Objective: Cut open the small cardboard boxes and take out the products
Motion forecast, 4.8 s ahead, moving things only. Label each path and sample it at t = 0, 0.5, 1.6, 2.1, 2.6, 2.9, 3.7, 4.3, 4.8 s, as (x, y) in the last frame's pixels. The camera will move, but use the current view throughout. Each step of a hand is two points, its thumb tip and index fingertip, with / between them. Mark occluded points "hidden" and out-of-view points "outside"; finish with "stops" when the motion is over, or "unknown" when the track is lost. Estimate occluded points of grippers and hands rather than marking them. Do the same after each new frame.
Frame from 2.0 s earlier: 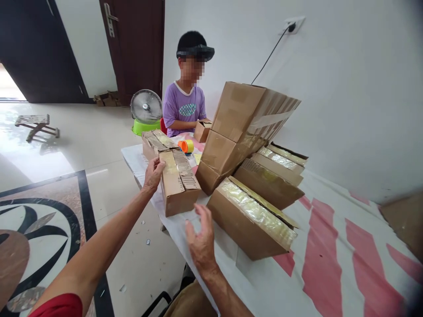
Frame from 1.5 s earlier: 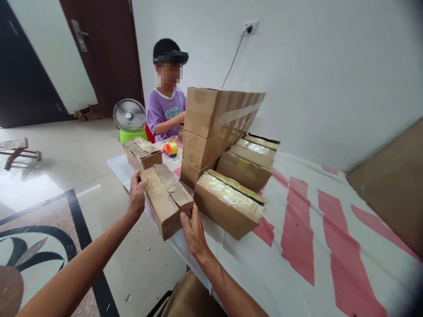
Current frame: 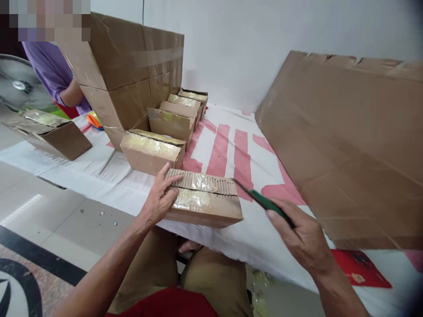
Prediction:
small cardboard box with one corrugated flap: (204, 200) (197, 199) (201, 200) (202, 202) (202, 203) (200, 204) (194, 206) (199, 201) (216, 203)
green utility knife: (266, 203) (212, 194) (224, 196) (272, 199) (262, 216) (283, 238) stops
left hand: (175, 188)/(182, 178) (173, 191)/(182, 178) (173, 191)/(181, 178) (173, 189)/(176, 171) (169, 202)/(164, 186) (171, 203)/(165, 187) (169, 208)/(167, 208) (170, 211)/(166, 212) (187, 212)/(180, 211)
right hand: (269, 209)/(262, 201) (222, 199)/(225, 199) (231, 200)/(233, 200) (279, 206)/(270, 198) (261, 217)/(257, 207) (226, 211)/(225, 196) (233, 218)/(220, 220) (211, 190)/(205, 174) (232, 182)/(224, 181)

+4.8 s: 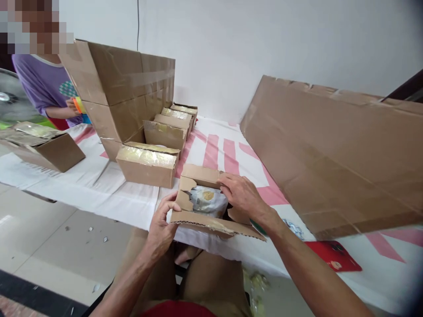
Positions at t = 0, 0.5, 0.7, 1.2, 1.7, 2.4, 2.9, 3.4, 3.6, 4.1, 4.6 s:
small cardboard box with one corrugated flap: (210, 204) (217, 204) (218, 205) (221, 205) (214, 207) (212, 204) (220, 195) (230, 185) stops
white Super Meal snack pouch: (208, 201) (208, 201) (208, 201) (208, 201) (208, 201) (201, 204) (255, 171) (249, 197) (225, 209) (196, 239) (158, 258)
left hand: (185, 214)/(178, 214) (190, 184)/(193, 184) (209, 193)/(213, 201) (194, 210)/(183, 203) (177, 208)/(177, 194) (191, 225)/(174, 199) (200, 204)/(193, 190) (181, 216)/(174, 197) (178, 219)/(168, 192) (151, 229)/(158, 205) (170, 234)/(189, 233)
right hand: (223, 185)/(216, 185) (234, 200)/(229, 195) (227, 207)/(227, 207) (256, 213)/(257, 217) unknown

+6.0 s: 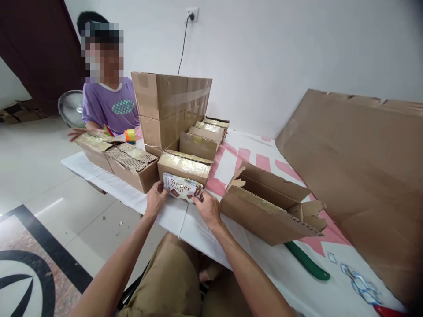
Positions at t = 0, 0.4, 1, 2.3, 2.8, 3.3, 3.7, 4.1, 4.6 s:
white Super Meal snack pouch: (182, 188) (182, 187) (183, 185) (197, 168) (203, 153) (207, 146) stops
small cardboard box with shiny yellow tape: (185, 168) (185, 168) (190, 170) (200, 155) (206, 144) (210, 138) (210, 133) stops
small cardboard box with raised flap: (198, 145) (198, 145) (198, 145) (209, 137) (214, 128) (216, 124) stops
small cardboard box with plain flap: (205, 135) (205, 135) (205, 135) (215, 127) hidden hidden hidden hidden hidden
left hand: (168, 187)/(165, 181) (181, 198)/(166, 184) (186, 195)/(169, 180) (199, 178)/(185, 164) (205, 163)/(194, 150) (210, 156)/(199, 144) (210, 171)/(203, 161) (218, 204)/(212, 190) (244, 194)/(231, 180)
right hand: (193, 196)/(195, 196) (193, 198)/(194, 202) (199, 208)/(195, 204) (200, 209)/(195, 205) (201, 209)/(196, 206) (203, 210)/(198, 207) (199, 210)/(194, 206) (248, 260)/(241, 253) (279, 220)/(291, 207)

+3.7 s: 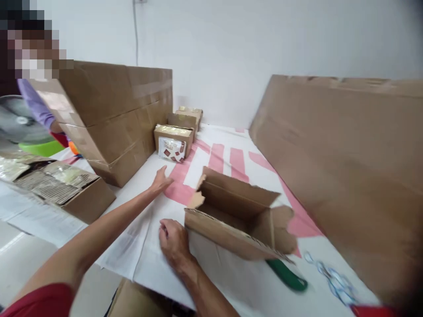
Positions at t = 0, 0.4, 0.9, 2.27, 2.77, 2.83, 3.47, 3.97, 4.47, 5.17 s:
small cardboard box with one corrugated flap: (235, 217) (235, 217) (226, 219) (167, 150) (160, 152) stops
green utility knife: (286, 275) (286, 275) (286, 275) (286, 275) (286, 275) (286, 275) (286, 275) (286, 275) (274, 264) (259, 251)
small cardboard box with corrugated taped top: (73, 191) (73, 191) (73, 191) (73, 191) (73, 191) (81, 185) (80, 188) (118, 208) (185, 233) (192, 234)
left hand: (176, 178)/(169, 166) (176, 226)/(175, 203) (198, 214)/(191, 191) unknown
right hand: (162, 231)/(157, 226) (204, 316)/(193, 308) (244, 239)/(259, 215) (178, 180)/(181, 170) (129, 201)/(135, 179) (111, 204)/(119, 175) (84, 199)/(86, 169) (136, 222)/(128, 187) (214, 266)/(207, 224) (263, 259)/(260, 248)

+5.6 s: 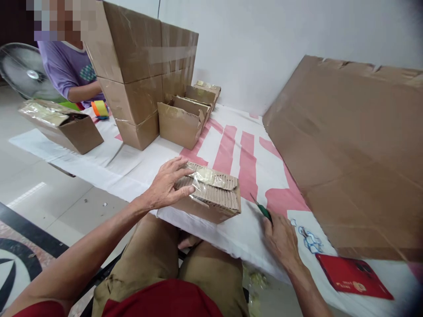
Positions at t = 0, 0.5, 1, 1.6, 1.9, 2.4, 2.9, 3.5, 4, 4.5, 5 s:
green utility knife: (263, 210) (259, 200) (221, 193) (206, 189) (209, 191) (244, 202) (217, 193) (258, 205) (255, 211) (259, 218) (267, 231)
left hand: (192, 187)/(194, 174) (188, 201)/(197, 194) (189, 197)/(196, 195) (189, 196)/(197, 195) (190, 195)/(196, 195) (191, 195)/(196, 195) (190, 196)/(196, 197) (190, 197)/(196, 197) (186, 199)/(195, 196) (186, 197)/(195, 193) (182, 188)/(187, 185)
right hand: (266, 216)/(263, 211) (263, 207)/(255, 197) (227, 198)/(217, 189) (215, 196)/(211, 190) (219, 199)/(215, 188) (253, 208)/(249, 201) (225, 199)/(219, 193) (259, 206)/(251, 199) (258, 210)/(258, 206) (224, 186)/(218, 178) (226, 166)/(224, 168)

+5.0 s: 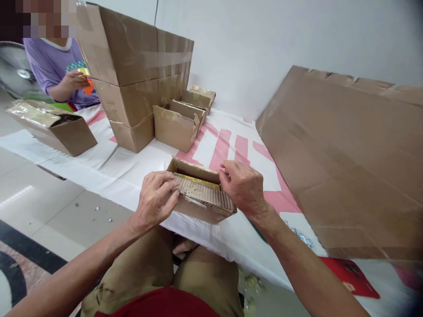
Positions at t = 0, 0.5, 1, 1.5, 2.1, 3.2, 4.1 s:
small cardboard box with corrugated taped top: (200, 191) (197, 190) (198, 192) (198, 190) (193, 195) (196, 192) (211, 201)
yellow cartoon snack box: (197, 180) (197, 180) (197, 180) (197, 180) (197, 180) (197, 180) (263, 160)
left hand: (176, 191)/(181, 188) (179, 197)/(184, 191) (186, 196)/(185, 196) (185, 195)/(185, 190) (174, 190)/(165, 165) (162, 201)/(169, 201) (170, 188)/(172, 168)
right hand: (220, 169)/(218, 171) (200, 205)/(194, 197) (199, 203)/(197, 188) (203, 192)/(202, 183) (204, 200)/(202, 192) (211, 189)/(203, 179) (274, 162)/(274, 143)

